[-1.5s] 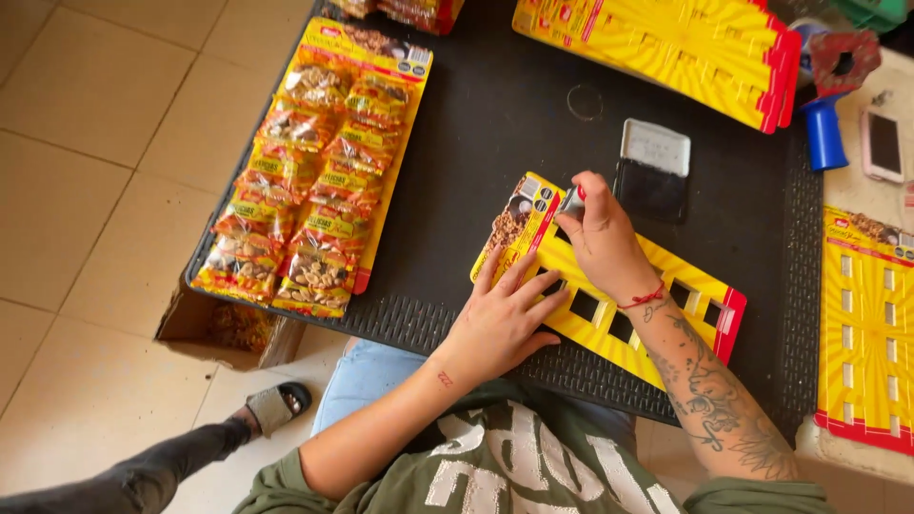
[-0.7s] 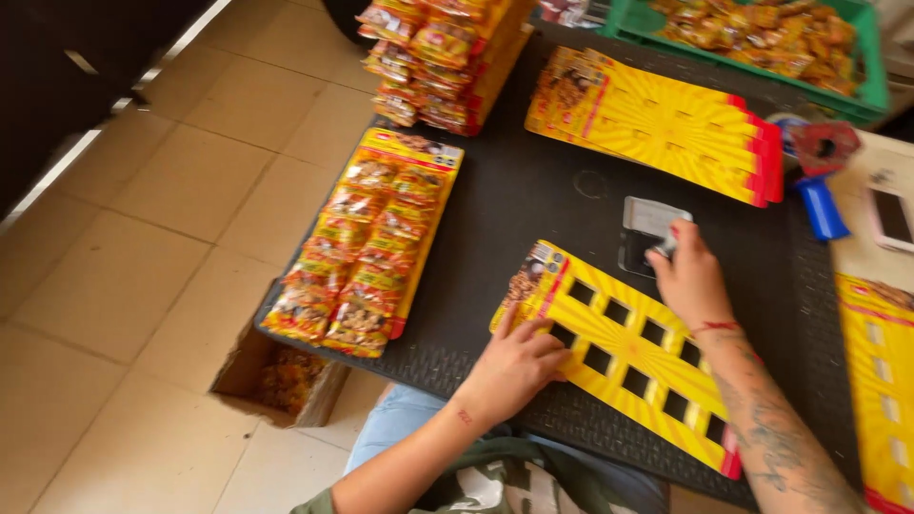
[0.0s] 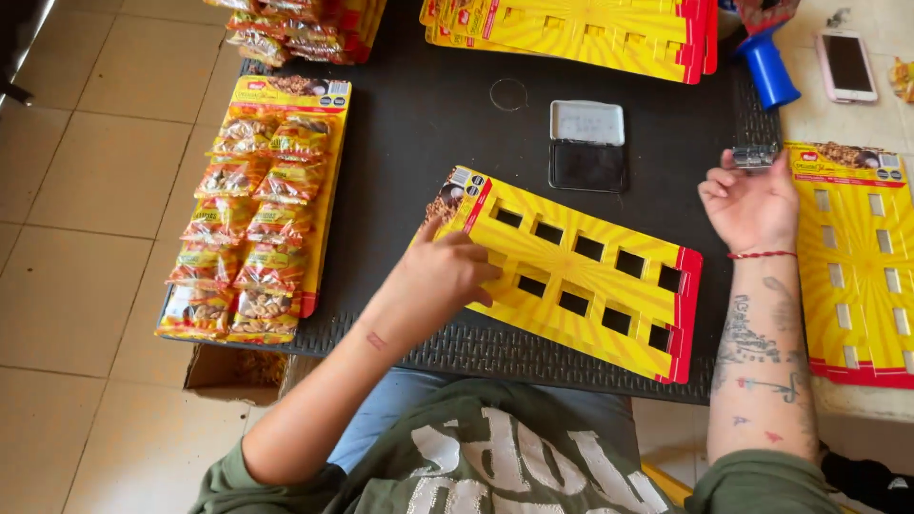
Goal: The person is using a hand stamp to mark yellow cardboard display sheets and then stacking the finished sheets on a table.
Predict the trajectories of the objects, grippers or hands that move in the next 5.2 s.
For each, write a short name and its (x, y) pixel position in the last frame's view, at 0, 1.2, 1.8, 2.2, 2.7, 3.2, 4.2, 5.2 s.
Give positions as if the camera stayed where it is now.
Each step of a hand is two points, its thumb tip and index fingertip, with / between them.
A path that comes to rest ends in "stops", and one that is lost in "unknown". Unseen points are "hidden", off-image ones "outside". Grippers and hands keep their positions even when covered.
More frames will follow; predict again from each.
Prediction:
hand stamp with red cap: (754, 157) (713, 161) (500, 183) (495, 192) (500, 192) (607, 143) (704, 150) (708, 148)
yellow cardboard display sheet: (568, 271) (560, 33) (560, 33) (560, 33) (560, 33) (560, 33) (560, 33) hidden
yellow cardboard display sheet: hidden (570, 274) (570, 274) (570, 274) (570, 274) (553, 274) (556, 274) outside
left hand: (489, 300)/(498, 279) (511, 282)/(522, 238) (492, 328)/(485, 285) (490, 326)/(483, 284) (487, 322)/(485, 284) (480, 315)/(483, 291) (472, 296)/(495, 291) (525, 19)/(553, 14)
right hand: (769, 150)/(742, 150) (709, 163)/(730, 145) (487, 202)/(504, 160) (485, 212)/(493, 174) (490, 210)/(503, 174) (583, 162)/(609, 129) (726, 144)/(725, 148) (735, 141)/(731, 149)

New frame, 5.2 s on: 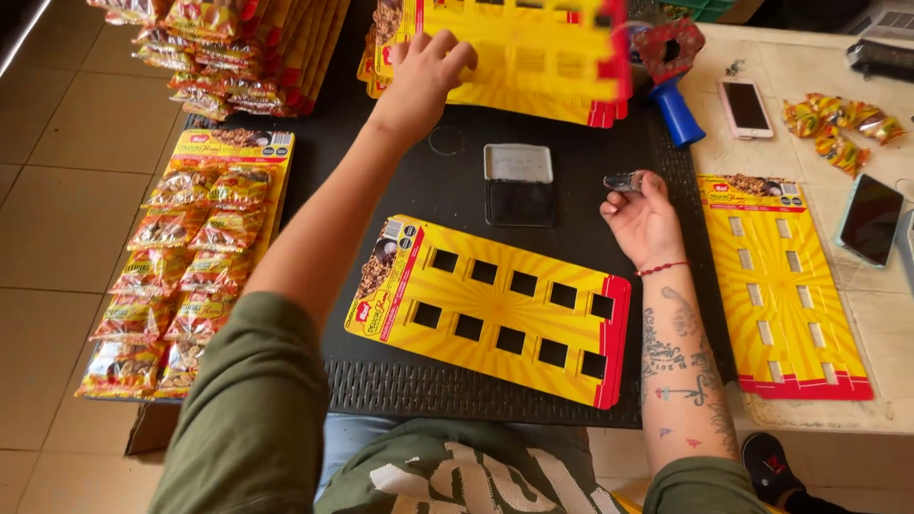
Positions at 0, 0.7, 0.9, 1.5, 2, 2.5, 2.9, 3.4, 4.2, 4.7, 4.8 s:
hand stamp with red cap: (624, 181) (582, 179) (454, 214) (425, 225) (421, 231) (425, 229) (457, 214) (522, 184) (626, 189) stops
yellow cardboard display sheet: (514, 36) (472, 90) (472, 90) (472, 90) (472, 90) (472, 90) (472, 90) (472, 90) (472, 90) hidden hidden
yellow cardboard display sheet: (493, 310) (493, 310) (493, 310) (493, 310) (493, 310) (493, 310) (493, 310) (484, 306) (479, 290) (525, 62) (496, 68)
left hand: (445, 74)/(469, 70) (400, 380)/(392, 285) (400, 353)/(395, 291) (397, 349)/(394, 292) (395, 346)/(393, 289) (395, 345)/(394, 290) (399, 350)/(397, 294) (432, 354)/(430, 328) (419, 336)/(426, 302) (455, 74)/(452, 58) (449, 83)/(452, 63)
right hand: (645, 175)/(643, 182) (590, 177)/(597, 155) (449, 223)/(468, 186) (416, 240)/(423, 207) (412, 247)/(414, 216) (418, 245)/(421, 214) (455, 221)/(469, 192) (517, 188)/(532, 159) (646, 179)/(646, 177) (652, 179)/(659, 191) (649, 181)/(656, 190)

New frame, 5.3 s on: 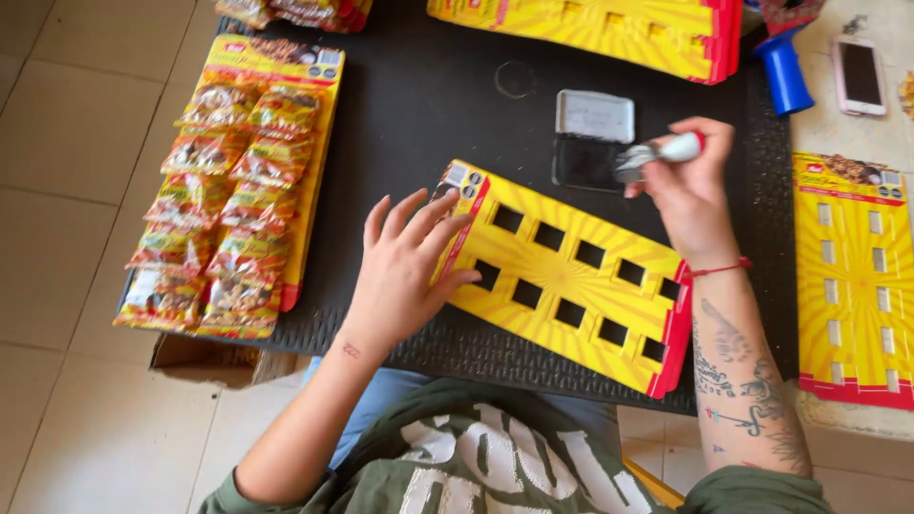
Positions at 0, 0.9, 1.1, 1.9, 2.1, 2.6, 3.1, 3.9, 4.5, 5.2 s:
hand stamp with red cap: (661, 151) (486, 188) (489, 188) (611, 146) (617, 144) (773, 163) (771, 174) (505, 179) (479, 190) (511, 174)
yellow cardboard display sheet: (557, 276) (557, 276) (557, 276) (550, 280) (551, 277) (537, 191) outside (573, 19) stops
left hand: (483, 272)/(470, 215) (459, 324)/(409, 215) (458, 322)/(410, 214) (476, 328)/(475, 298) (472, 316)/(473, 298) (451, 237)/(458, 220) (527, 9)/outside (467, 331)/(460, 266) (455, 320)/(455, 267) (455, 321)/(456, 268)
right hand: (648, 167)/(678, 134) (478, 207)/(485, 173) (478, 207)/(481, 175) (593, 162)/(621, 132) (593, 163)/(623, 133) (792, 158)/(793, 162) (795, 173)/(792, 177) (500, 197)/(516, 157) (470, 209)/(473, 171) (506, 183)/(530, 151)

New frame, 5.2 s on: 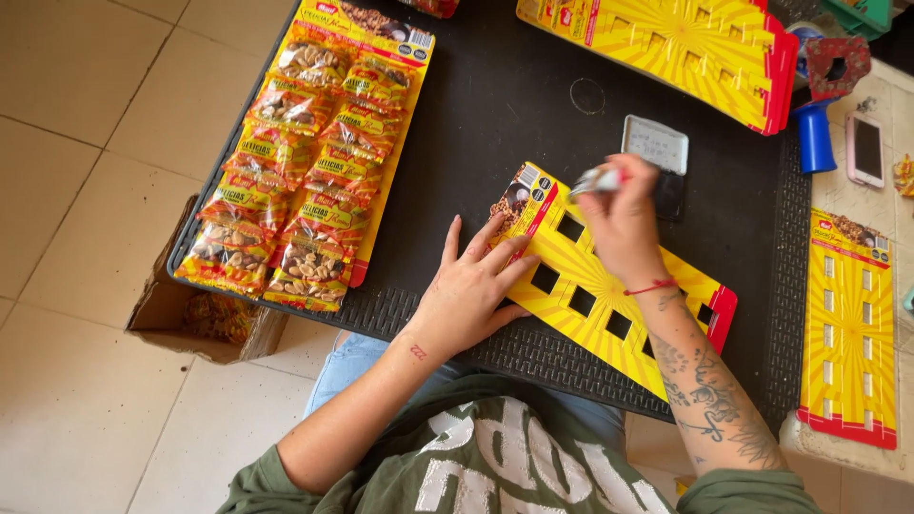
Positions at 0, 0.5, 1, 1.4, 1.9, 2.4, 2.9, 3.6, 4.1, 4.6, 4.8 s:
hand stamp with red cap: (597, 181) (668, 176) (671, 170) (699, 158) (795, 217) (796, 212) (641, 171) (591, 177) (577, 192) stops
yellow cardboard display sheet: (606, 280) (603, 285) (615, 286) (625, 287) (764, 62) (720, 81) stops
left hand: (525, 314)/(535, 263) (535, 312)/(543, 292) (536, 307)/(542, 291) (535, 280)/(539, 282) (600, 100)/(615, 76) (636, 82)/(655, 33) (553, 326)/(538, 226) (533, 315)/(536, 233) (526, 313)/(534, 234) stops
right hand: (590, 190)/(621, 163) (655, 177)/(689, 153) (648, 182)/(675, 154) (677, 170)/(711, 144) (823, 214)/(811, 219) (820, 214)/(813, 219) (645, 168)/(663, 147) (579, 181)/(603, 151) (561, 209)/(589, 173) stops

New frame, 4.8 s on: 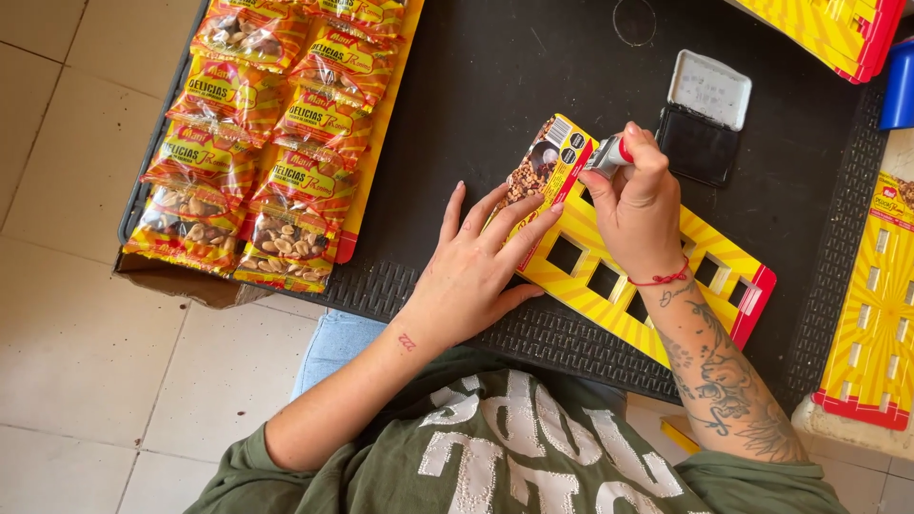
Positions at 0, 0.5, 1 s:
hand stamp with red cap: (608, 154) (749, 129) (733, 125)
left hand: (537, 292)/(557, 206) (543, 299)/(569, 233) (549, 270)/(555, 277)
right hand: (589, 175)/(627, 132) (718, 134)/(788, 119) (714, 134)/(765, 109)

